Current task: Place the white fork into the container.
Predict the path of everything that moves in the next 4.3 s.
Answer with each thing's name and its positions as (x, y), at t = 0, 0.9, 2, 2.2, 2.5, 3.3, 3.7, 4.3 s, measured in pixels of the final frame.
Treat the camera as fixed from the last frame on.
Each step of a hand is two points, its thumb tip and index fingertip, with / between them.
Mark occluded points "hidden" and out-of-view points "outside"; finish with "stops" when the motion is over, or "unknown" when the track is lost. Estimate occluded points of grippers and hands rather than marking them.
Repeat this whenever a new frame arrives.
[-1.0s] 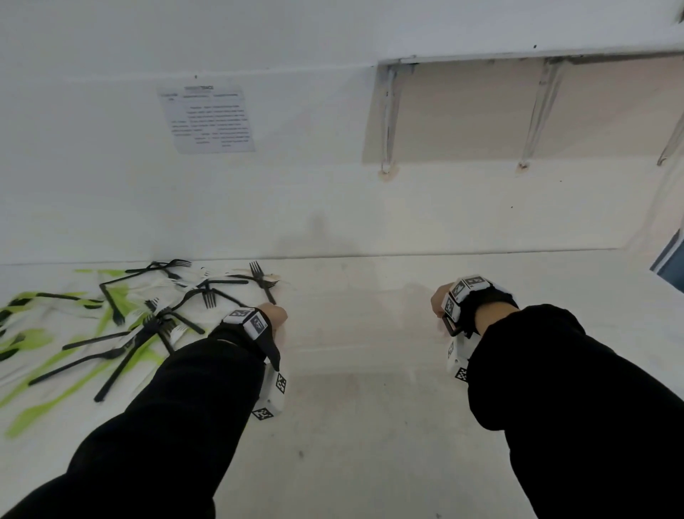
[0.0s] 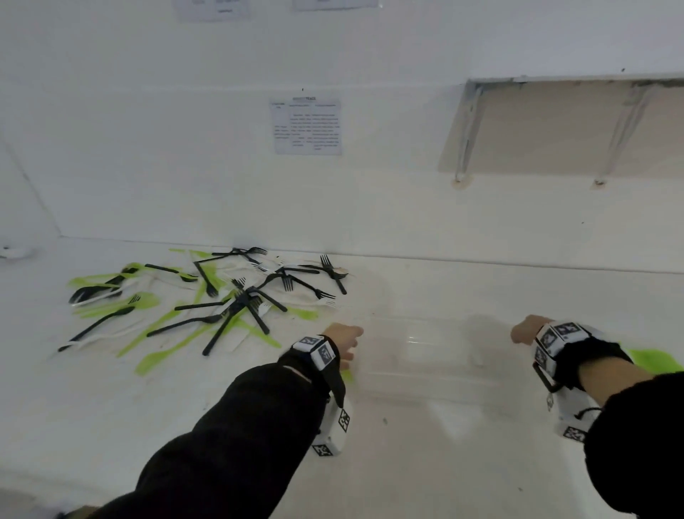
bunch of white plastic forks: hidden hidden hidden hidden (232, 265) (230, 274) (236, 265) (243, 275)
left hand: (361, 330)/(362, 339) (198, 290)/(208, 290) (248, 289)/(243, 288) (234, 270)/(233, 276) (241, 262)/(235, 275) (234, 275)/(235, 283) (241, 272)/(237, 274) (245, 272)/(242, 276)
right hand: (514, 333)/(520, 332) (249, 311)/(260, 310) (313, 279)/(319, 284) (314, 279)/(315, 283) (312, 293)/(314, 293) (286, 258)/(284, 252) (269, 251)/(264, 248) (263, 256)/(259, 255)

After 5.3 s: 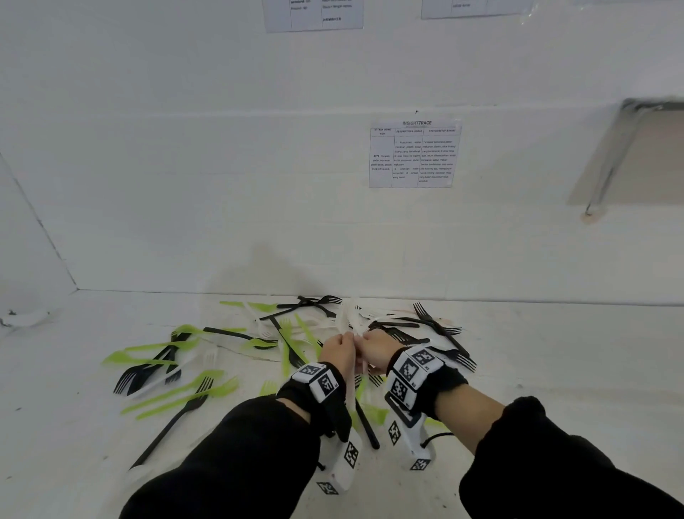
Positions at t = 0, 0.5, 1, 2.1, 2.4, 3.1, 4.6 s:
bunch of white plastic forks: (352, 340) (350, 346) (339, 350) (319, 348) (311, 349) (308, 353) (296, 343)
left hand: (348, 332)/(364, 346) (344, 333)/(354, 348) (339, 333)/(347, 342) (321, 329)/(327, 334) (317, 330)/(321, 337) (313, 333)/(318, 339) (300, 333)/(308, 338)
right hand: (351, 340)/(352, 354) (355, 334)/(353, 343) (338, 348)/(342, 342) (371, 322)/(369, 307) (381, 318)/(378, 314) (350, 320)/(348, 312) (348, 300)/(345, 293)

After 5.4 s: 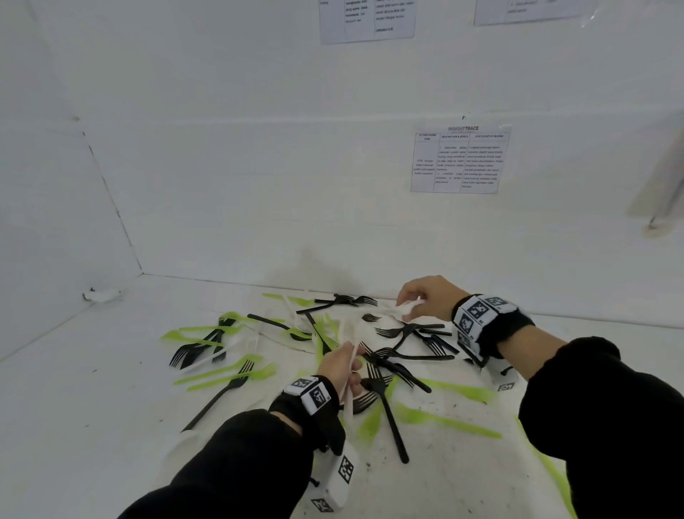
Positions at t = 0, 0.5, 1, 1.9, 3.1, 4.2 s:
bunch of white plastic forks: (349, 362) (338, 366) (325, 353) (314, 356) (321, 362) (320, 354)
left hand: (347, 340)/(364, 352) (344, 354)/(353, 362) (329, 343)/(335, 351) (323, 336)/(329, 347) (328, 349)/(333, 354) (327, 328)/(333, 338)
right hand: (402, 316)/(398, 305) (405, 350)/(396, 354) (362, 313)/(369, 305) (335, 329)/(340, 349) (369, 334)/(355, 325) (332, 315)/(324, 309)

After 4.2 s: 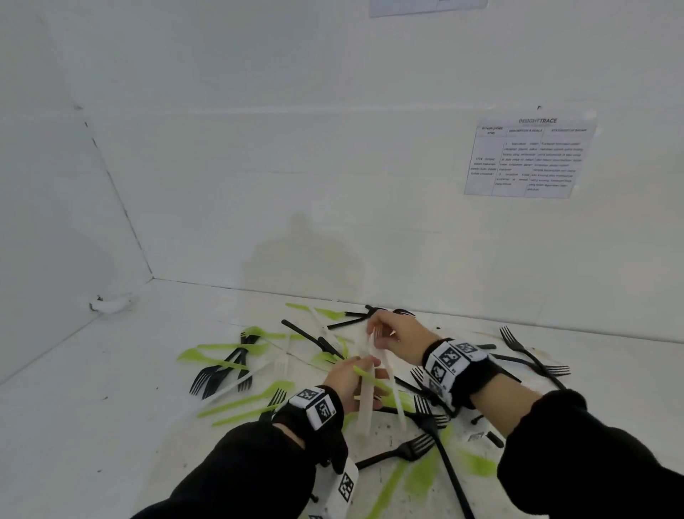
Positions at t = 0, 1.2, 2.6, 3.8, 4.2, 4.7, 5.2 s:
bunch of white plastic forks: (367, 387) (321, 342) (333, 362) (335, 369) (350, 381) (420, 416) (446, 414)
left hand: (373, 357)/(380, 368) (320, 331)/(325, 330) (338, 355)/(340, 360) (344, 362)/(346, 365) (355, 362)/(362, 368) (429, 400)/(435, 409) (454, 409)/(456, 403)
right hand: (377, 340)/(367, 332) (403, 407)/(406, 406) (389, 328)/(390, 326) (401, 334)/(407, 325) (440, 357)/(428, 350) (440, 391)/(422, 364) (452, 398)/(435, 404)

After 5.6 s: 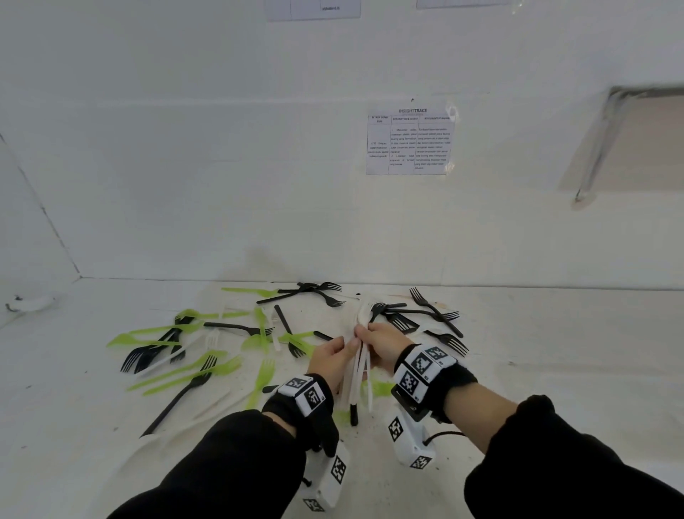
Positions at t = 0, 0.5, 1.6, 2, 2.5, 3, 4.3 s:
bunch of white plastic forks: (358, 353) (339, 357) (291, 363) (278, 372) (271, 368) (279, 367) (233, 366)
left hand: (357, 341)/(363, 347) (340, 343)/(346, 348) (295, 353)/(302, 355) (281, 358)/(295, 356) (273, 366)/(285, 354) (286, 369)/(295, 363) (238, 364)/(254, 356)
right hand: (354, 327)/(354, 342) (340, 339)/(340, 334) (291, 346)/(299, 342) (282, 354)/(286, 350) (277, 349)/(284, 346) (277, 350)/(289, 348) (233, 356)/(234, 348)

